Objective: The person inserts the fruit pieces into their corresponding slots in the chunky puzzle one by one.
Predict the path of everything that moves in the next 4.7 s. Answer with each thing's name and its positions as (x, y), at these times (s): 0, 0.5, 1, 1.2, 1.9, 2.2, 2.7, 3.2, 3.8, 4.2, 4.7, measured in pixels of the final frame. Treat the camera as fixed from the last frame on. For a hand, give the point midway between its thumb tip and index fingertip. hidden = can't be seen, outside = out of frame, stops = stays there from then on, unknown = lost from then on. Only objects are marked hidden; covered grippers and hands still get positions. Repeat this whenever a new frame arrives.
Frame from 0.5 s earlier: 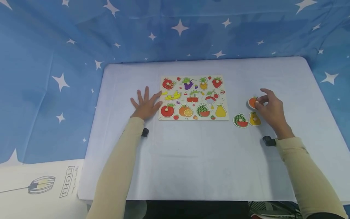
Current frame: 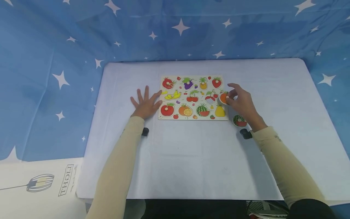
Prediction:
orange fruit puzzle piece: (226, 98) (193, 104) (184, 110) stops
watermelon puzzle piece: (240, 121) (240, 121) (240, 121) (240, 121) (240, 121) (240, 121) (241, 121) (237, 116) (211, 110) (203, 110) (201, 110)
right hand: (231, 91) (194, 97) (184, 105) (184, 105) (210, 99) (231, 100) (242, 112) (241, 108) (212, 102) (203, 103) (200, 104)

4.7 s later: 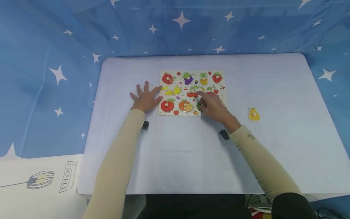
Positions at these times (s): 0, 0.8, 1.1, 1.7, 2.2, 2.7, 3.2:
yellow pear puzzle piece: (254, 115) (254, 115) (254, 115) (254, 115) (241, 108) (222, 106) (221, 107)
right hand: (200, 100) (235, 97) (254, 100) (257, 106) (245, 99) (224, 97) (222, 100)

